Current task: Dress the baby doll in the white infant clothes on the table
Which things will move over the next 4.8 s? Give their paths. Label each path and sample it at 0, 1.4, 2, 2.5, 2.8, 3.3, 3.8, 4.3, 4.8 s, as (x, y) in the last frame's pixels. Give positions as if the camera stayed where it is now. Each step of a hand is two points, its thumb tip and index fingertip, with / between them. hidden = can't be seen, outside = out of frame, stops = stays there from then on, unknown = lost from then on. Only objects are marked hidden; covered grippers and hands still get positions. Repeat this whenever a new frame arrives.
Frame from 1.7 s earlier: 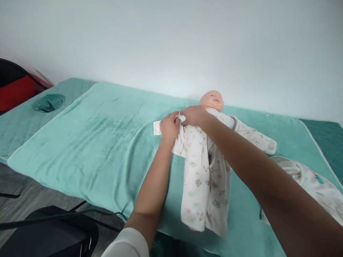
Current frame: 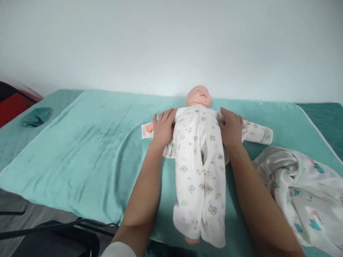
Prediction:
baby doll: (198, 128) (192, 130) stops
white baby pants with pale green print: (199, 173) (199, 173) (199, 173) (199, 173) (195, 176) (194, 176) (193, 178) (194, 180) (194, 187)
white baby shirt with pale green print: (248, 132) (228, 138) (230, 140) (235, 144) stops
left hand: (171, 124)/(176, 110) (214, 115)/(218, 113) (210, 114)/(216, 112) (216, 121)/(219, 116) (183, 115)/(186, 112) (187, 122)/(181, 124) (188, 124)/(181, 124) (174, 134)/(176, 135) (173, 153)/(173, 155)
right hand: (223, 122)/(218, 110) (241, 119)/(237, 116) (251, 117)/(259, 112) (237, 112)/(233, 107) (202, 118)/(199, 114) (191, 132)/(199, 119) (206, 123)/(211, 129) (209, 143)/(219, 153) (203, 157)/(212, 153)

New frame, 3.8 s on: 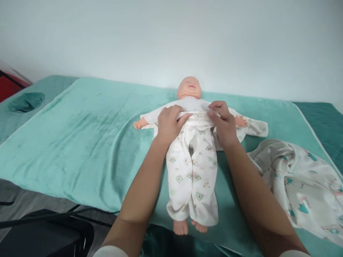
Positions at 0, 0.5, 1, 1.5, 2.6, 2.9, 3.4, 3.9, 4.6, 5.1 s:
white baby pants with pale green print: (192, 166) (192, 170) (192, 176) (192, 176) (191, 163) (192, 165) (194, 170) (193, 175) (194, 182) (191, 186)
left hand: (189, 113)/(182, 114) (175, 124)/(176, 125) (173, 142)/(172, 144) (173, 141)/(171, 141) (178, 121)/(175, 120) (179, 129)/(175, 133) (191, 157)/(180, 151) (187, 151)/(180, 149) (185, 172)/(176, 176) (179, 165)/(173, 170)
right hand: (208, 111)/(212, 119) (210, 132)/(218, 143) (203, 146)/(211, 143) (201, 146)/(214, 151) (202, 137)/(208, 139) (203, 136)/(208, 139) (208, 138)/(209, 140) (203, 164)/(204, 163) (205, 162)/(208, 161) (194, 220)/(199, 180)

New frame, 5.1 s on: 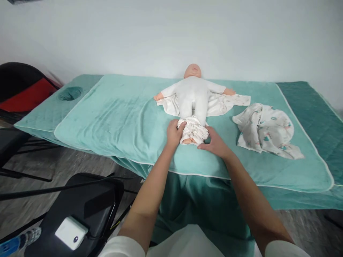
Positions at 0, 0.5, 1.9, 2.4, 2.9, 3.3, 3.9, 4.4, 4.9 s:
baby doll: (193, 92) (193, 92) (193, 92) (193, 92) (193, 92) (192, 96) (183, 87) (141, 87) (143, 89)
white baby pants with pale green print: (193, 131) (193, 134) (189, 138) (181, 136) (163, 126) (171, 136) (162, 130) stops
white baby shirt with pale green print: (217, 104) (217, 104) (217, 104) (217, 104) (217, 104) (217, 104) (217, 104) (217, 104) (198, 105)
left hand: (185, 122)/(181, 127) (188, 134)/(184, 138) (153, 10)/(147, 78) unknown
right hand: (195, 146)/(198, 129) (195, 142)/(200, 133) (205, 94)/(222, 82) unknown

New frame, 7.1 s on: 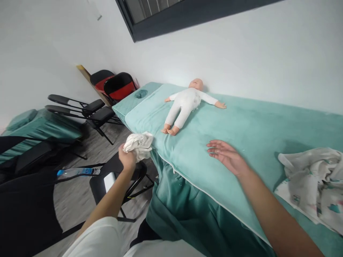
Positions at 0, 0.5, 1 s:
white baby pants with pale green print: (138, 147) (131, 159) (125, 169)
white baby shirt with pale green print: (140, 141) (134, 155) (128, 167)

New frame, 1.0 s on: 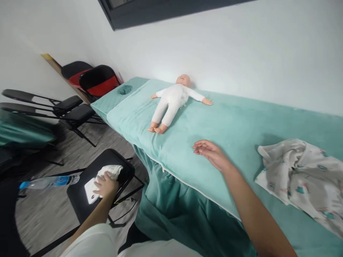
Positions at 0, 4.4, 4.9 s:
white baby pants with pale green print: (109, 173) (119, 170) (119, 170)
white baby shirt with pale green print: (113, 171) (121, 169) (121, 169)
right hand: (198, 150)/(195, 145) outside/(202, 256) outside/(201, 256)

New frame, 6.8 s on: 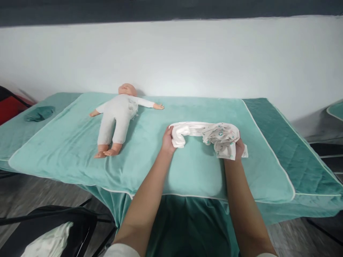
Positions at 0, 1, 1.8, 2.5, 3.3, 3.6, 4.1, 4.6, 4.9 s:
white baby shirt with teal print: (192, 130) (184, 131) (185, 131) (179, 134) (180, 140) (181, 142) (187, 141) (181, 136) (180, 138)
white baby pants with teal print: (225, 138) (249, 143) (252, 148) (262, 161) stops
left hand: (173, 127)/(173, 126) (148, 123)/(158, 117) (153, 122)/(160, 119) (162, 125)/(165, 123) (168, 124)/(171, 112) (178, 113)/(185, 110) (162, 117)/(169, 113) (139, 117)/(144, 109) (137, 123)/(135, 120)
right hand: (234, 134)/(228, 134) (256, 136)/(256, 135) (240, 146)/(247, 140) (183, 143)/(182, 139) (177, 130)/(173, 125) (191, 135)/(187, 123) (207, 119)/(202, 115) (217, 116)/(208, 111) (219, 119)/(215, 115)

